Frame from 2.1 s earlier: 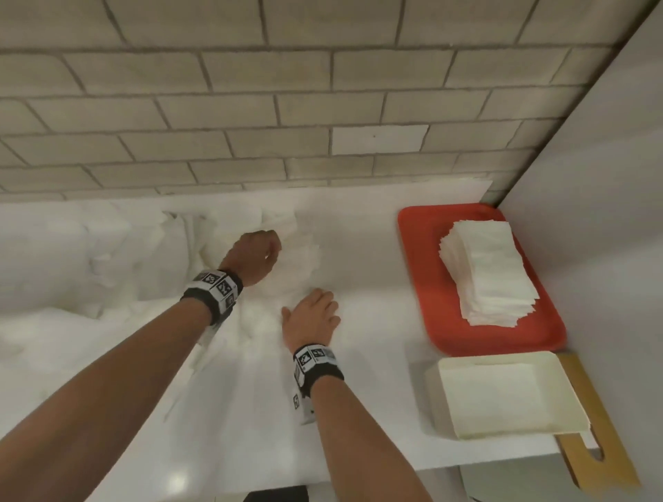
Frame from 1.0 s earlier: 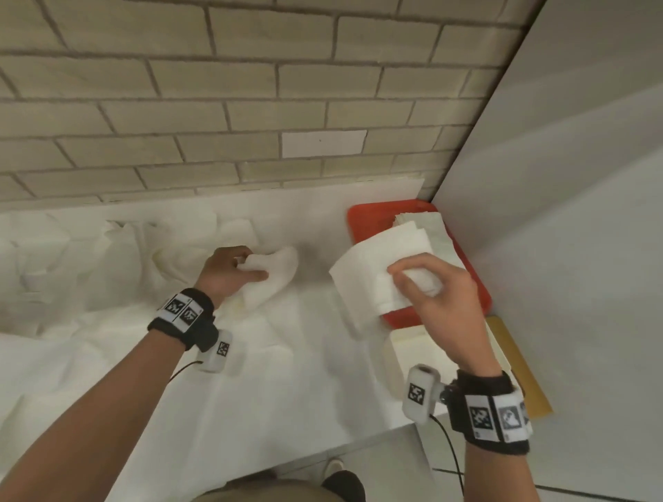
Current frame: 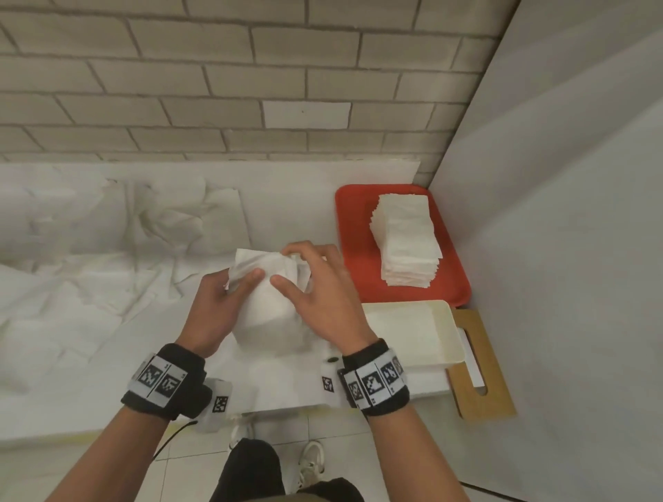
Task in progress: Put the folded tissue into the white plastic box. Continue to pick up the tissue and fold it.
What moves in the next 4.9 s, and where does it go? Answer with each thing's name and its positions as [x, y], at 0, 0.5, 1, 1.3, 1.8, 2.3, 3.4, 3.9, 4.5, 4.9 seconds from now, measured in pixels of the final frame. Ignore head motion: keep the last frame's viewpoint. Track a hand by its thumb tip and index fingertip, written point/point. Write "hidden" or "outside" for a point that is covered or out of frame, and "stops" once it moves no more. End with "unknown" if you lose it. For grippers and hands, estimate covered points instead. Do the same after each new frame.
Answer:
white tissue: [267, 303] [251, 291] [261, 271] [264, 273] [315, 262] [386, 339] [396, 334] [396, 334] [396, 334] hidden
white tissue: [212, 277] [234, 326] [234, 326] [234, 326] [234, 326] [234, 326] [269, 297] [263, 259] [335, 297] [358, 312]
left hand: [260, 269]/[268, 271] [243, 258]/[248, 266] [236, 259]/[228, 269] [243, 246]/[240, 245] [261, 245]/[240, 233] [272, 329]/[231, 314] [278, 316]/[261, 291] [272, 256]/[253, 237] [318, 284]/[329, 267] [331, 296]/[328, 285]
right hand: [274, 279]/[283, 255] [274, 268]/[285, 265] [290, 251]/[294, 262] [293, 247]/[297, 250] [358, 292]/[380, 264] [436, 338]/[427, 332] [288, 304]/[298, 301] [296, 281]/[316, 253] [329, 287]/[335, 283] [343, 297]/[353, 285]

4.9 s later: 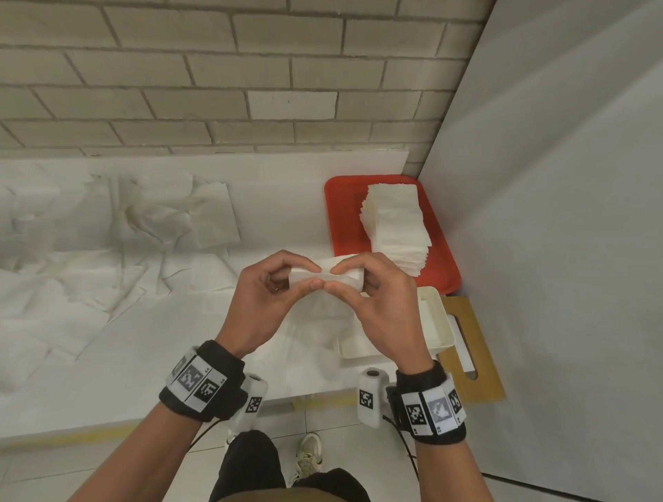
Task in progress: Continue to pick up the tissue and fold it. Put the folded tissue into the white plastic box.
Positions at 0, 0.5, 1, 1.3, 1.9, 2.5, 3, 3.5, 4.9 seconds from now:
white tissue: [325, 282] [348, 308] [390, 326] [361, 310] [361, 310] [361, 310] [361, 310] hidden hidden
white tissue: hidden hidden [266, 316] [266, 316] [268, 307] [239, 284] [276, 255] [337, 274] [380, 279]
left hand: [317, 283]/[314, 272] [334, 276]/[326, 263] [363, 321]/[364, 289] [301, 283]/[304, 279] [280, 297]/[278, 272] [255, 274]/[251, 264] [282, 240]/[296, 249] [285, 222]/[324, 249] [349, 248]/[360, 262]
right hand: [330, 283]/[339, 272] [343, 290]/[353, 285] [435, 325]/[422, 317] [411, 321]/[407, 318] [409, 310]/[414, 300] [270, 279]/[282, 260] [309, 255]/[312, 248] [389, 260]/[390, 255] [394, 244]/[397, 234]

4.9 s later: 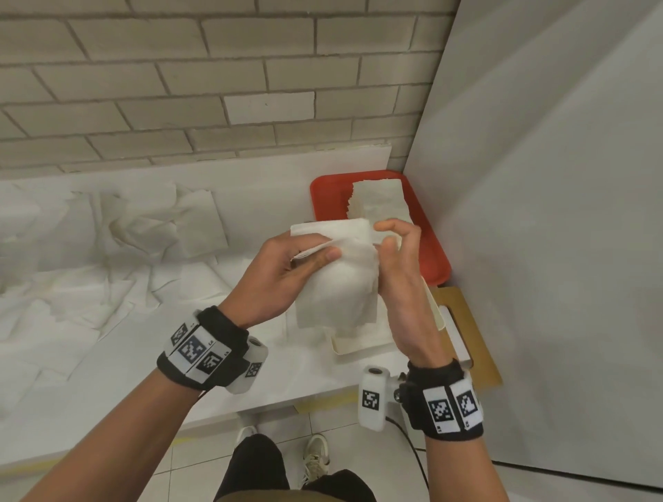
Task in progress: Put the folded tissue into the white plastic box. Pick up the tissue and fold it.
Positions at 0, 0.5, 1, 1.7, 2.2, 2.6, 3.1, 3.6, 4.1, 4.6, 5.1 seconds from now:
white tissue: [337, 274] [376, 295] [334, 296] [334, 296] hidden hidden hidden hidden hidden hidden hidden
white tissue: hidden [259, 301] [259, 301] [264, 281] [351, 293] [372, 316] [380, 316] [380, 316] hidden hidden hidden
white tissue: hidden hidden hidden hidden hidden [260, 324] [260, 324] [257, 310] [307, 299] [376, 318] hidden
white tissue: [199, 282] [199, 282] [199, 282] [199, 282] [199, 282] [199, 282] [212, 276] [206, 284] [223, 275] [266, 260] [380, 291]
left hand: [332, 247]/[343, 260] [334, 295]/[326, 298] [264, 291]/[240, 281] [263, 276]/[255, 285] [337, 289]/[330, 256] [236, 294]/[228, 282] [209, 302]/[227, 282] [184, 294]/[200, 288] [196, 278]/[186, 274] [278, 260]/[270, 257] [352, 280]/[342, 265]
right hand: [375, 239]/[378, 229] [420, 289]/[434, 269] [393, 288]/[391, 280] [259, 281]/[264, 245] [372, 282]/[380, 258] [408, 311]/[419, 301] [269, 292]/[287, 283] [272, 320]/[282, 311] [344, 285]/[354, 262] [410, 309]/[426, 294] [411, 285]/[430, 270]

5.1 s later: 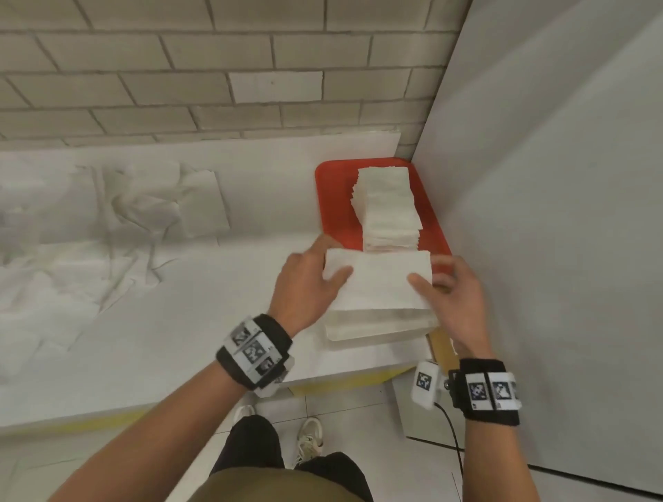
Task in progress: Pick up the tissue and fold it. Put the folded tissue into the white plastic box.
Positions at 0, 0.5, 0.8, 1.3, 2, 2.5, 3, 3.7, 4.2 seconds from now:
white tissue: [378, 279] [386, 306] [378, 307] [381, 308] [381, 308] [381, 308] [381, 308] [381, 308] hidden
white tissue: [204, 203] [204, 203] [204, 203] [204, 203] [190, 205] [198, 260] [194, 244] [253, 241] [307, 257]
left hand: [350, 267]/[340, 252] [368, 309]/[375, 298] [354, 299]/[360, 293] [164, 250]/[165, 237] [144, 198]/[175, 214] [172, 232]/[195, 238] [165, 216]/[196, 221] [215, 208]/[255, 227] [286, 233]/[291, 228]
right hand: [410, 275]/[430, 261] [395, 300]/[405, 286] [388, 313]/[401, 292] [222, 200]/[243, 204] [170, 220]/[196, 184] [216, 243]/[218, 245] [207, 230]/[212, 228] [281, 223]/[285, 222] [326, 284]/[344, 259]

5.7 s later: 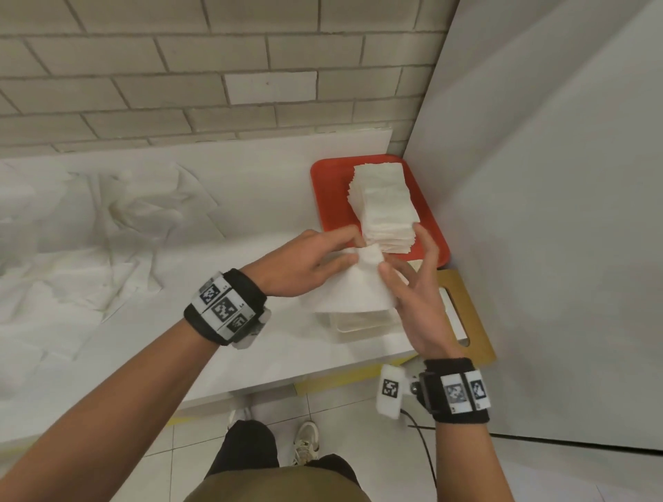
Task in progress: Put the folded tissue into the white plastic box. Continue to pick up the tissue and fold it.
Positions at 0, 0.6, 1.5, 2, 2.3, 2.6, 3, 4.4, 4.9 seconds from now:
white tissue: [352, 285] [384, 298] [377, 299] stops
white tissue: hidden hidden hidden [28, 208] [31, 198] [71, 201] [56, 227] [57, 205] [56, 219]
left hand: [355, 255]/[361, 253] [350, 286]/[371, 272] [335, 297]/[346, 300] [144, 267]/[148, 261] [57, 203]/[23, 203] [96, 206]/[94, 210] [64, 213]/[63, 219] [19, 175]/[28, 158] [7, 180]/[42, 176]
right hand: [383, 263]/[412, 228] [422, 304]/[413, 295] [383, 309]/[392, 278] [239, 261]/[241, 261] [175, 233]/[182, 230] [112, 219]/[131, 214] [100, 237]/[120, 226] [23, 198]/[41, 142] [13, 216]/[54, 152]

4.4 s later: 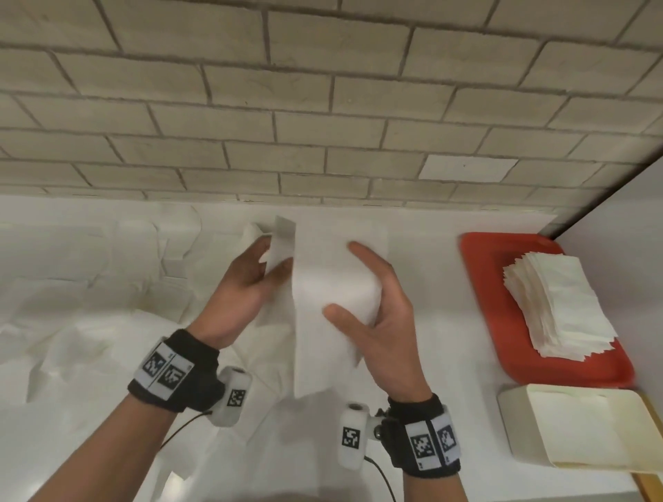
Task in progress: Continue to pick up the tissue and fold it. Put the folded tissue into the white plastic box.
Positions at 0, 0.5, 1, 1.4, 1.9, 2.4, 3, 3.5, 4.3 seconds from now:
white tissue: [329, 305] [307, 310] [291, 283] [319, 328] [359, 344] [441, 365] [560, 406] [591, 421] [591, 421]
white tissue: hidden hidden [338, 332] [396, 268] [382, 321] [439, 362] [558, 403] [591, 421] [591, 421]
white tissue: hidden hidden hidden hidden [274, 329] [274, 329] [274, 329] [274, 329] [305, 357]
white tissue: hidden hidden hidden hidden hidden [351, 368] [351, 368] [351, 368] [392, 330]
left hand: [290, 265]/[295, 246] [287, 273]/[303, 265] [255, 255]/[276, 249] [302, 303]/[310, 296] [361, 311]/[369, 306] [451, 359]/[454, 341] [564, 423]/[558, 393] [318, 315]/[305, 309] [302, 367]/[296, 343]
right hand: [327, 309]/[352, 253] [297, 318]/[337, 252] [360, 330]/[364, 346] [429, 254]/[436, 262] [406, 361]/[418, 343] [486, 411]/[541, 399] [653, 446]/[653, 443] [570, 403]/[572, 386] [405, 325]/[433, 287]

